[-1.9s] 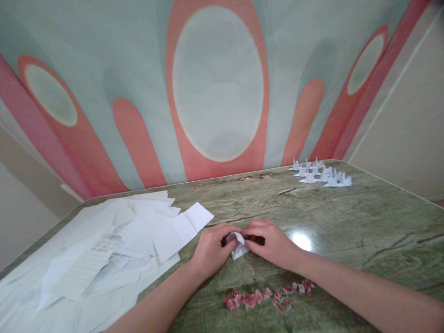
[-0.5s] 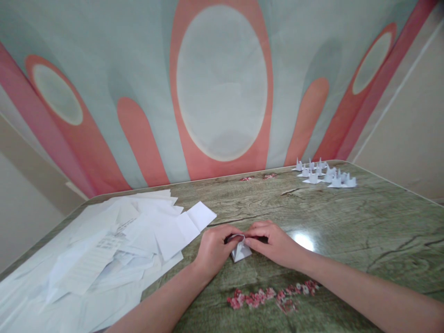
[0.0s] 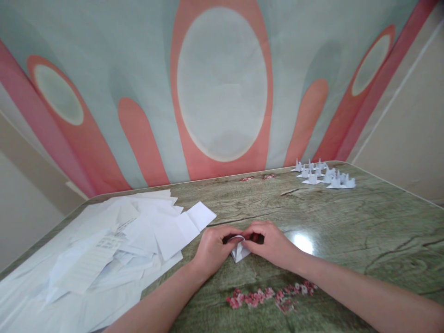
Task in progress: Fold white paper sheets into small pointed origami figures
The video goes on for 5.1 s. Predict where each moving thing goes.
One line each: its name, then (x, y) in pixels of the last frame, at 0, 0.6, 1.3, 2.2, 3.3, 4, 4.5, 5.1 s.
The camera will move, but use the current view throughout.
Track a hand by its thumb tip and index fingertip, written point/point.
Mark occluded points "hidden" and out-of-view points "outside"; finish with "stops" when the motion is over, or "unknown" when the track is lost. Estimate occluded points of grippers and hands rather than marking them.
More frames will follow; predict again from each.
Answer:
small folded white origami paper: (240, 249) (241, 249) (242, 249) (245, 252) (246, 252) (245, 256) (244, 253) (246, 250)
left hand: (240, 240)/(247, 237) (241, 238)/(249, 235) (244, 243)/(248, 238) (242, 246)/(247, 243) (238, 249)/(246, 246) (240, 249)/(247, 246) (240, 248)/(246, 245) (237, 248)/(241, 247)
right hand: (246, 243)/(243, 244) (249, 244)/(245, 241) (248, 243)/(246, 241) (248, 242)/(246, 244) (248, 242)/(248, 243) (248, 248)/(248, 250) (249, 252)/(249, 255) (254, 246)/(251, 242)

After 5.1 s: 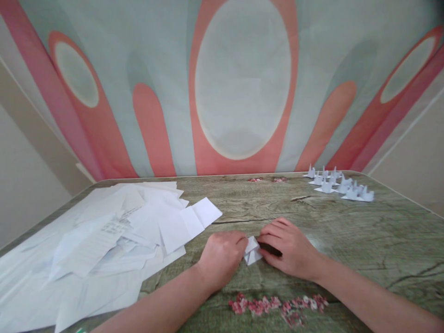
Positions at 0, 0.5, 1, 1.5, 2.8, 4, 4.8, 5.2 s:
small folded white origami paper: (253, 251) (253, 250) (256, 252) (259, 251) (256, 249) (254, 236) stops
left hand: (243, 248)/(247, 247) (244, 249)/(252, 244) (252, 256)/(259, 245) (248, 262)/(260, 245) (256, 289)/(268, 264) (259, 287)/(264, 246) (254, 270)/(256, 236) (245, 248)/(255, 228)
right hand: (261, 248)/(259, 244) (261, 246)/(258, 245) (264, 248)/(258, 247) (264, 241)/(259, 246) (267, 240)/(257, 244) (266, 235)/(259, 225) (264, 237)/(257, 232) (263, 238)/(256, 233)

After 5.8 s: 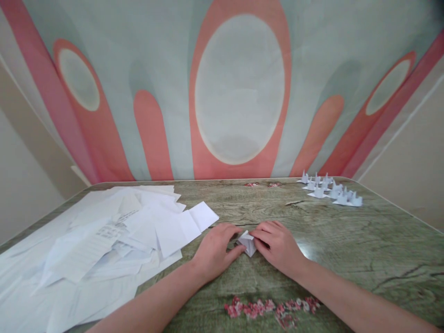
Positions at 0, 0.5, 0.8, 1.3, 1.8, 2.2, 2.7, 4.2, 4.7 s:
small folded white origami paper: (247, 243) (250, 245) (251, 246) (253, 251) (249, 249) stops
left hand: (244, 250)/(245, 234) (243, 247)/(244, 246) (243, 246)/(245, 247) (246, 250)/(245, 250) (250, 252)/(242, 240) (249, 260)/(246, 246) (245, 258)/(245, 239) (246, 251)/(252, 251) (245, 252)/(249, 256)
right hand: (256, 239)/(251, 240) (256, 242)/(250, 240) (256, 240)/(249, 241) (251, 243)/(249, 244) (253, 242)/(250, 243) (253, 240)/(250, 242) (252, 237)/(251, 243) (255, 241)/(248, 240) (252, 248)/(247, 241)

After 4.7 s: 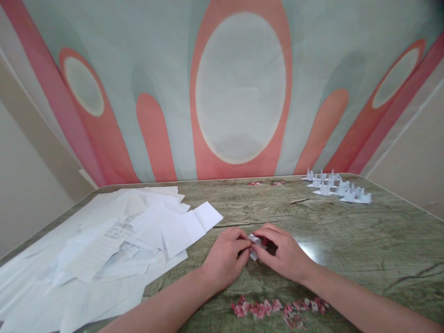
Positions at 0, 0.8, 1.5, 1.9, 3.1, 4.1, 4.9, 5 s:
small folded white origami paper: (254, 247) (252, 248) (253, 249) (253, 250) (249, 255) (247, 248) (252, 247) (252, 247)
left hand: (250, 250)/(254, 255) (248, 241)/(250, 240) (249, 241)/(247, 247) (250, 243)/(244, 248) (244, 247)/(255, 243) (242, 247)/(251, 245) stops
right hand: (256, 246)/(252, 239) (258, 242)/(251, 242) (258, 245)/(248, 241) (257, 248)/(251, 245) (248, 289)/(249, 253) (254, 301)/(247, 246) (265, 300)/(258, 267) (267, 273)/(261, 264)

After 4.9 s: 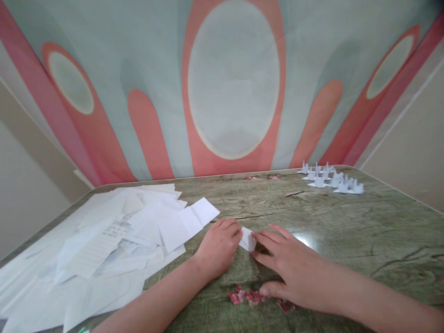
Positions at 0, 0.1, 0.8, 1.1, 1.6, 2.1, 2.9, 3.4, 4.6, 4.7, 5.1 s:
small folded white origami paper: (247, 240) (247, 240) (248, 236) (251, 235) (250, 229) (246, 230) (246, 230) (245, 230) (244, 233) stops
left hand: (237, 243)/(245, 236) (237, 243)/(245, 237) (245, 243)/(248, 226) (244, 238)/(246, 232) (246, 240)/(246, 232) (237, 237)/(242, 239) (242, 242)/(244, 239) (243, 243)/(245, 236) (243, 243)/(248, 235) stops
right hand: (259, 287)/(253, 257) (262, 263)/(256, 255) (249, 243)/(253, 232) (251, 239)/(251, 226) (260, 232)/(253, 233) (256, 238)/(250, 240) (259, 230)/(251, 230) (258, 230)/(253, 233) (256, 236)/(253, 236) stops

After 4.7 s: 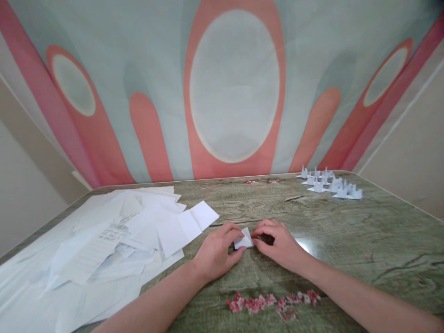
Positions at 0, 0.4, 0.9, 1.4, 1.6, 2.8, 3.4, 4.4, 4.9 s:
small folded white origami paper: (243, 239) (244, 239) (243, 239) (244, 240) (244, 240) (243, 241) (240, 246) stops
left hand: (242, 248)/(248, 240) (242, 249)/(250, 240) (243, 250)/(249, 241) (243, 250)/(249, 241) (243, 250)/(249, 240) (238, 249)/(248, 235) (232, 245)/(246, 239) (238, 242)/(245, 236) (237, 244)/(245, 235)
right hand: (255, 240)/(253, 241) (255, 241)/(252, 241) (255, 242)/(251, 241) (255, 243)/(251, 235) (256, 244)/(251, 229) (255, 244)/(250, 236) (254, 244)/(249, 244) (245, 240)/(245, 242) (243, 242)/(245, 241)

